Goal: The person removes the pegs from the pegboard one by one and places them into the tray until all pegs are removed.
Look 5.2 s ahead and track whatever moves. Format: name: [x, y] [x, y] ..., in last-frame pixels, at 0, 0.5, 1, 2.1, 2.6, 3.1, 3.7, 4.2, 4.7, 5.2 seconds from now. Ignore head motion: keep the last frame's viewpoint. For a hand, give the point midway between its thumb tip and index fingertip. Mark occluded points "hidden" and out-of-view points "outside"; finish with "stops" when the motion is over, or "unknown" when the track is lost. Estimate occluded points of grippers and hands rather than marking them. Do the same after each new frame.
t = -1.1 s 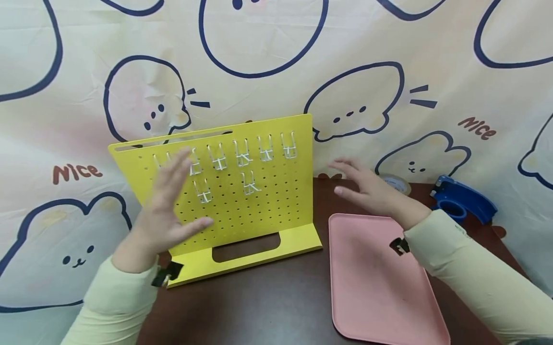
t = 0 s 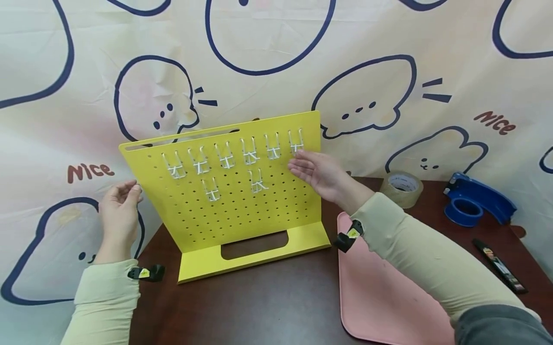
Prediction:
white wire peg hook: [296, 145] [296, 144] [296, 140] [359, 218] [355, 218] stops
white wire peg hook: [273, 149] [273, 149] [273, 149] [273, 149] [273, 149] [273, 149] [273, 149] [273, 149] [274, 148] [301, 161]
right hand: [290, 153] [289, 149] [288, 149] [353, 229] [349, 227] [348, 228] [308, 168] [271, 155] [268, 156] [298, 175]

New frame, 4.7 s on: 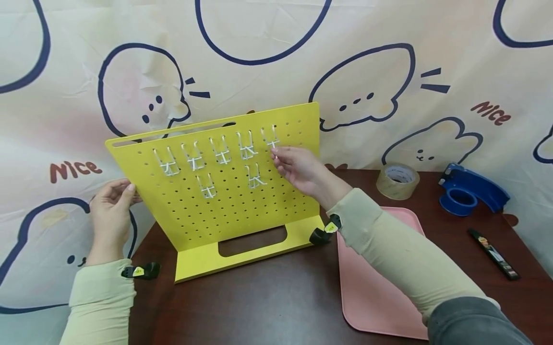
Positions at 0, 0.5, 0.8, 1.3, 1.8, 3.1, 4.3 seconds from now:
white wire peg hook: [272, 142] [300, 155] [330, 168] [363, 191] [367, 210] [363, 213] hidden
right hand: [266, 151] [298, 170] [326, 182] [358, 201] [364, 219] [359, 225] [276, 153]

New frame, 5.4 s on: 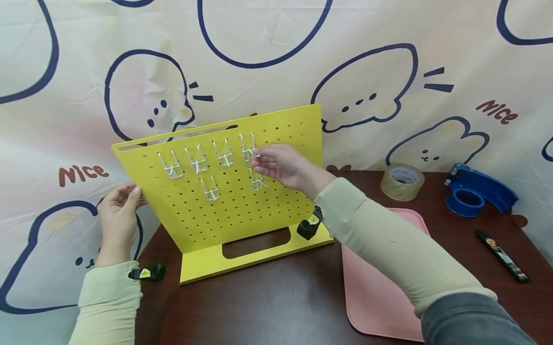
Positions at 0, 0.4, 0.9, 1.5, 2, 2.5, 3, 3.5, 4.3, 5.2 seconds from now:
white wire peg hook: [249, 150] [265, 150] [319, 168] [377, 187] [384, 206] [381, 213] stops
right hand: [247, 154] [264, 162] [318, 180] [373, 197] [380, 215] [377, 221] [377, 224] unknown

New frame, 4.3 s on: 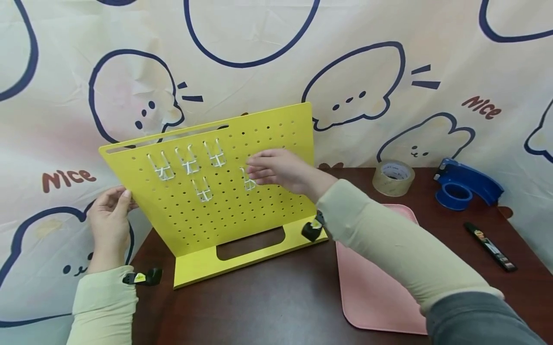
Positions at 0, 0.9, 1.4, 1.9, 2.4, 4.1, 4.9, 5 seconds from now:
white wire peg hook: [217, 157] [216, 156] [269, 150] [353, 168] [389, 195] hidden hidden hidden
right hand: [242, 164] [211, 165] [267, 168] [350, 182] [386, 207] unknown

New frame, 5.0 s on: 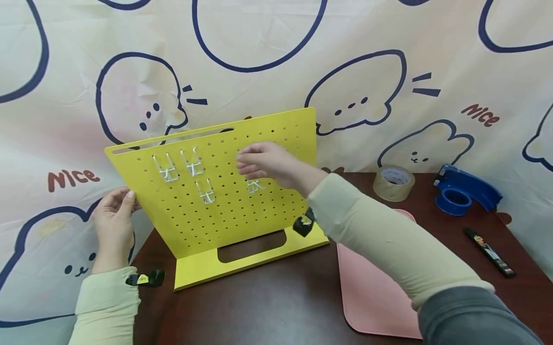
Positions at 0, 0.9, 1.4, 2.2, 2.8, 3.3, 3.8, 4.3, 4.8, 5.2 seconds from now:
white wire peg hook: [194, 165] [192, 165] [192, 163] [370, 165] [402, 196] [402, 208] [401, 212] stops
right hand: [232, 160] [186, 175] [189, 180] [364, 180] [400, 206] [400, 220] [399, 225] [396, 226] [397, 225] [392, 174]

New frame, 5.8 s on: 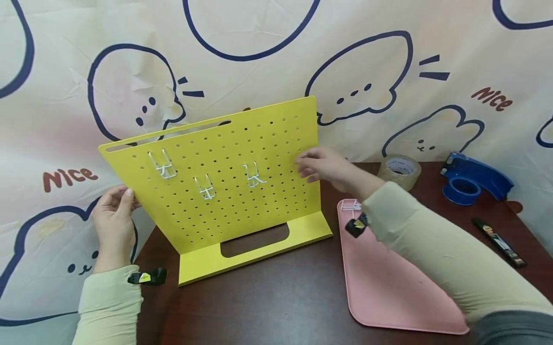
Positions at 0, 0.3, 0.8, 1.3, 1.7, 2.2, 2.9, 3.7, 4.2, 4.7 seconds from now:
white wire peg hook: [253, 177] [253, 177] [257, 177] [315, 181] [346, 201] [359, 226] [357, 229] hidden hidden hidden
right hand: [291, 164] [261, 181] [256, 187] [315, 193] [345, 213] [356, 239] [354, 243] [271, 176] [198, 160] [154, 166]

